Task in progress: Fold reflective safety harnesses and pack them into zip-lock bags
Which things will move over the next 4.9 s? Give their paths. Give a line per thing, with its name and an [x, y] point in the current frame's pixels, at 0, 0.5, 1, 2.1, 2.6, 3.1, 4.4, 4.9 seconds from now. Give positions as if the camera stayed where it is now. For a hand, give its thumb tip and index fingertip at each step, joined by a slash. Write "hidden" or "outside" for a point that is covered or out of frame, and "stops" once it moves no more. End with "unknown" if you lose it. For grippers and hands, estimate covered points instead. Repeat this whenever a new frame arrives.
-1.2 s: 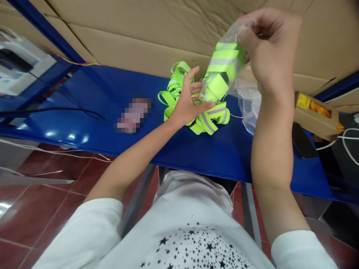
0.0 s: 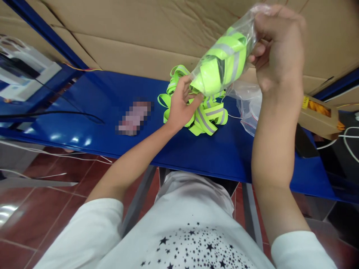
neon green reflective harness: [222, 64] [215, 70] [224, 74] [190, 70] [196, 83] [197, 79] [219, 133] [242, 126]
clear zip-lock bag: [227, 55] [220, 58] [232, 60] hidden [269, 93] hidden [274, 104] [274, 104]
left hand: [204, 98]/[199, 76] [208, 107]/[197, 74] [211, 108]/[204, 87] [174, 75]/[179, 75] [184, 82]/[186, 80] [199, 97]/[192, 83] unknown
right hand: [255, 28]/[255, 16] [241, 33]/[243, 25] [261, 26]/[264, 20] unknown

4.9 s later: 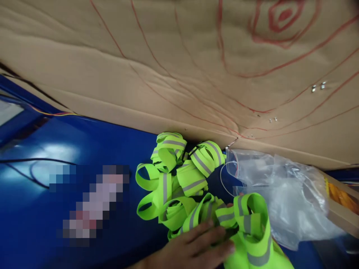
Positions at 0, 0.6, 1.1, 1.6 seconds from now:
neon green reflective harness: [251, 235] [238, 267] outside [229, 263]
left hand: [214, 262]/[225, 260] [196, 211]/[216, 202] outside outside

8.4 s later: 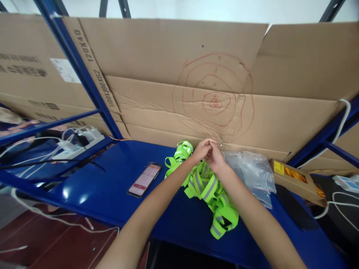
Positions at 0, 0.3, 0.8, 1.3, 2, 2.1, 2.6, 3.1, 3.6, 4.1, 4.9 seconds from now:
neon green reflective harness: [224, 213] [222, 208] [223, 203] [213, 198] [217, 191] [217, 198] [214, 196] [216, 203] [218, 209] [223, 217] [219, 205]
clear zip-lock bag: [257, 172] [257, 172] [257, 172] [231, 184] [230, 171] [230, 171] [230, 171] [242, 182] [239, 166] stops
left hand: [217, 145]/[220, 144] [220, 214]/[227, 198] [211, 206]/[214, 193] [199, 180]/[209, 175] [209, 192]/[211, 189] [205, 185]/[209, 185] [210, 195]/[211, 178] [203, 201]/[203, 204] [202, 205]/[208, 203] [213, 213]/[217, 192] [210, 204]/[210, 196]
right hand: [210, 144]/[204, 146] [228, 198]/[223, 194] [228, 207]/[222, 193] [220, 200]/[217, 184] [223, 213]/[222, 193] [220, 216]/[219, 194] [219, 209]/[220, 183] [225, 209]/[227, 185] [227, 203]/[226, 197] [231, 217]/[230, 224] [232, 197]/[224, 194]

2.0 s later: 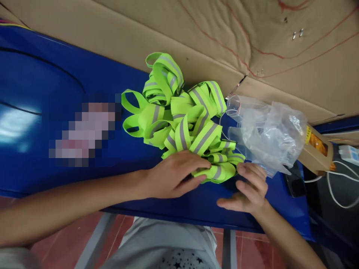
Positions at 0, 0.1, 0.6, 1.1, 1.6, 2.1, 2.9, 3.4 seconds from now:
neon green reflective harness: [218, 166] [215, 173] [210, 167] [212, 179] [214, 190] [218, 196] [214, 178] [213, 178]
clear zip-lock bag: [259, 149] [259, 149] [259, 149] [274, 170] [279, 136] stops
left hand: [206, 177]/[211, 170] [204, 168]/[210, 166] [207, 181]/[214, 152] [194, 193]/[194, 196] [192, 194]/[204, 202] [208, 204]/[219, 176] [204, 181]/[205, 172] [206, 183]/[205, 170]
right hand: [219, 195]/[229, 180] [213, 192]/[224, 179] [214, 184]/[223, 154] [223, 190]/[236, 162] [232, 189]/[233, 184] [233, 205]/[229, 214] [239, 178]/[231, 179] [209, 186]/[212, 163]

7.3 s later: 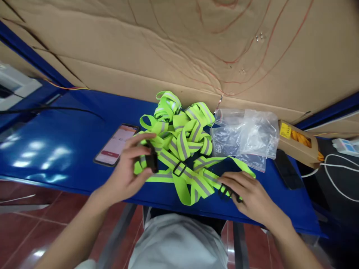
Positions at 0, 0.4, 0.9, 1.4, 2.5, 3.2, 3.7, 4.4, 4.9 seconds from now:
neon green reflective harness: [191, 176] [191, 187] [217, 185] [195, 176] [225, 205] [190, 177] [206, 179] [203, 174] [204, 177]
left hand: [154, 164]/[148, 152] [166, 182]/[173, 171] [163, 179]/[166, 168] [144, 193]/[143, 169] [179, 193]/[182, 185] [167, 189]/[168, 180] unknown
right hand: [236, 188]/[220, 178] [230, 189]/[217, 185] unknown

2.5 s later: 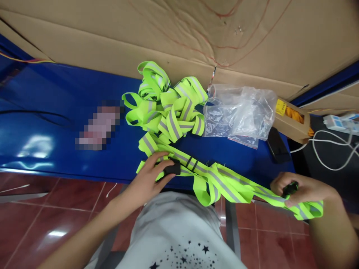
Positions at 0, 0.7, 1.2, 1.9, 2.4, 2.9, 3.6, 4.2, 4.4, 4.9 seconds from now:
neon green reflective harness: [216, 179] [181, 156] [198, 157] [193, 151] [194, 154] [192, 153] [191, 158] [191, 162] [189, 161] [199, 119]
left hand: [171, 172]/[174, 165] [158, 169]/[158, 160] unknown
right hand: [259, 178]/[264, 179] [223, 181]/[222, 162] [259, 138]/[260, 134] [228, 163]/[223, 145] [222, 167]/[212, 152] [219, 166]/[210, 149] [208, 177]/[201, 158] [198, 189]/[192, 162] [205, 180]/[200, 140] [242, 39]/[219, 53]

